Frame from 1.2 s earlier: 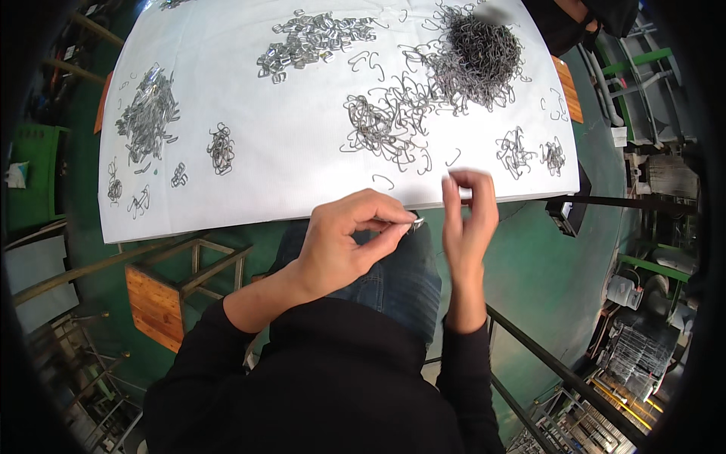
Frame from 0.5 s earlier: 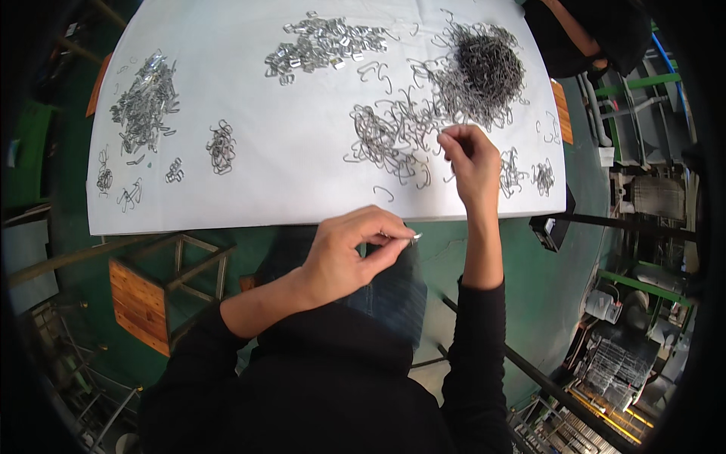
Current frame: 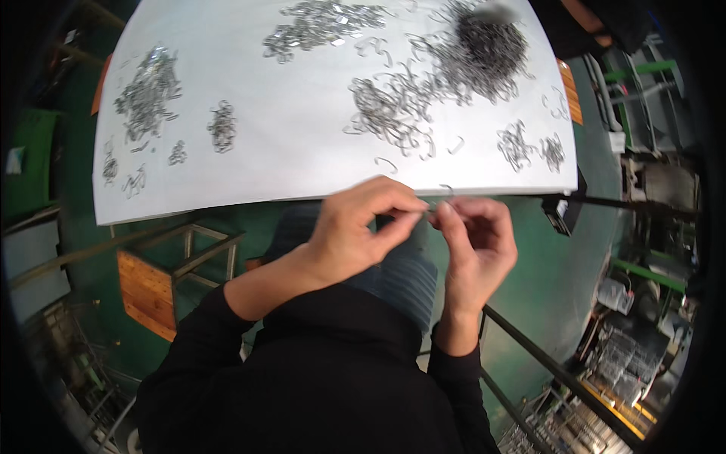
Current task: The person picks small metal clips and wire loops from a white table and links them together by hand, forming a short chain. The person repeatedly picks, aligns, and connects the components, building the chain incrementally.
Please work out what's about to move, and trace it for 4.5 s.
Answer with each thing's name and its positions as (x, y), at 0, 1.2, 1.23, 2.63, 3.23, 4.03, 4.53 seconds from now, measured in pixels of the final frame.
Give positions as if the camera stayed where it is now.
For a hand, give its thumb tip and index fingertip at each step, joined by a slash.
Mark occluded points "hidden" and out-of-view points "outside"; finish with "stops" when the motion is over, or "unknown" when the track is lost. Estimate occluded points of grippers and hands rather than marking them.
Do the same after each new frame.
chain of metal clips and wire loops: (428, 212) (418, 209) (418, 208) (371, 190) (427, 226) stops
bent wire loop: (446, 195) (428, 207) (428, 207) hidden hidden hidden hidden
left hand: (411, 213)/(419, 205) (415, 200)/(420, 185) (415, 200)/(420, 185) (418, 245)/(428, 235) (412, 232)/(423, 222) stops
right hand: (445, 212)/(461, 210) (423, 222)/(438, 231) (423, 222)/(439, 231) (433, 86)/(447, 89) (459, 104)/(463, 105) (428, 101)/(434, 99) (412, 82)/(419, 83)

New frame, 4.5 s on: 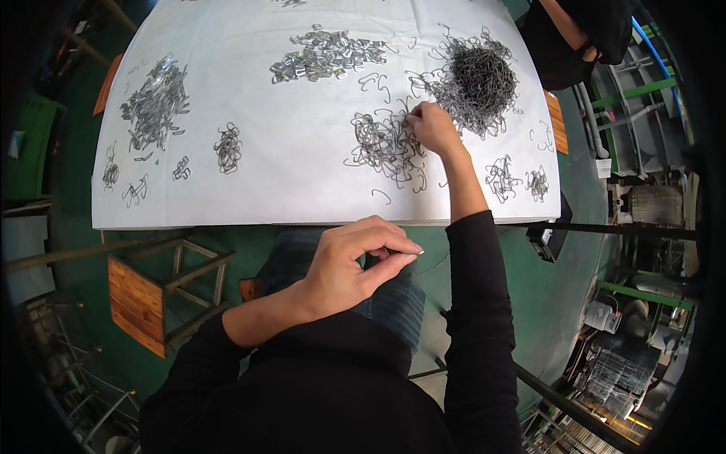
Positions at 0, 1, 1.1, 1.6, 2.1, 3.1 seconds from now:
chain of metal clips and wire loops: (419, 252) (406, 238) (406, 237) (405, 241) (405, 251) (400, 256)
bent wire loop: (408, 116) (445, 246) (449, 251) (438, 253) (438, 256) (433, 262)
small flat silver clip: hidden hidden hidden (344, 75) (345, 115) (328, 119)
left hand: (404, 257)/(415, 248) (387, 191)/(389, 184) (357, 117)/(359, 112) (347, 82)/(344, 71) (341, 116)/(345, 104) (313, 121)/(310, 113)
right hand: (408, 117)/(414, 118) (440, 257)/(474, 262) (444, 260)/(478, 271) (434, 265)/(465, 273) (433, 267)/(460, 272) (429, 272)/(456, 279)

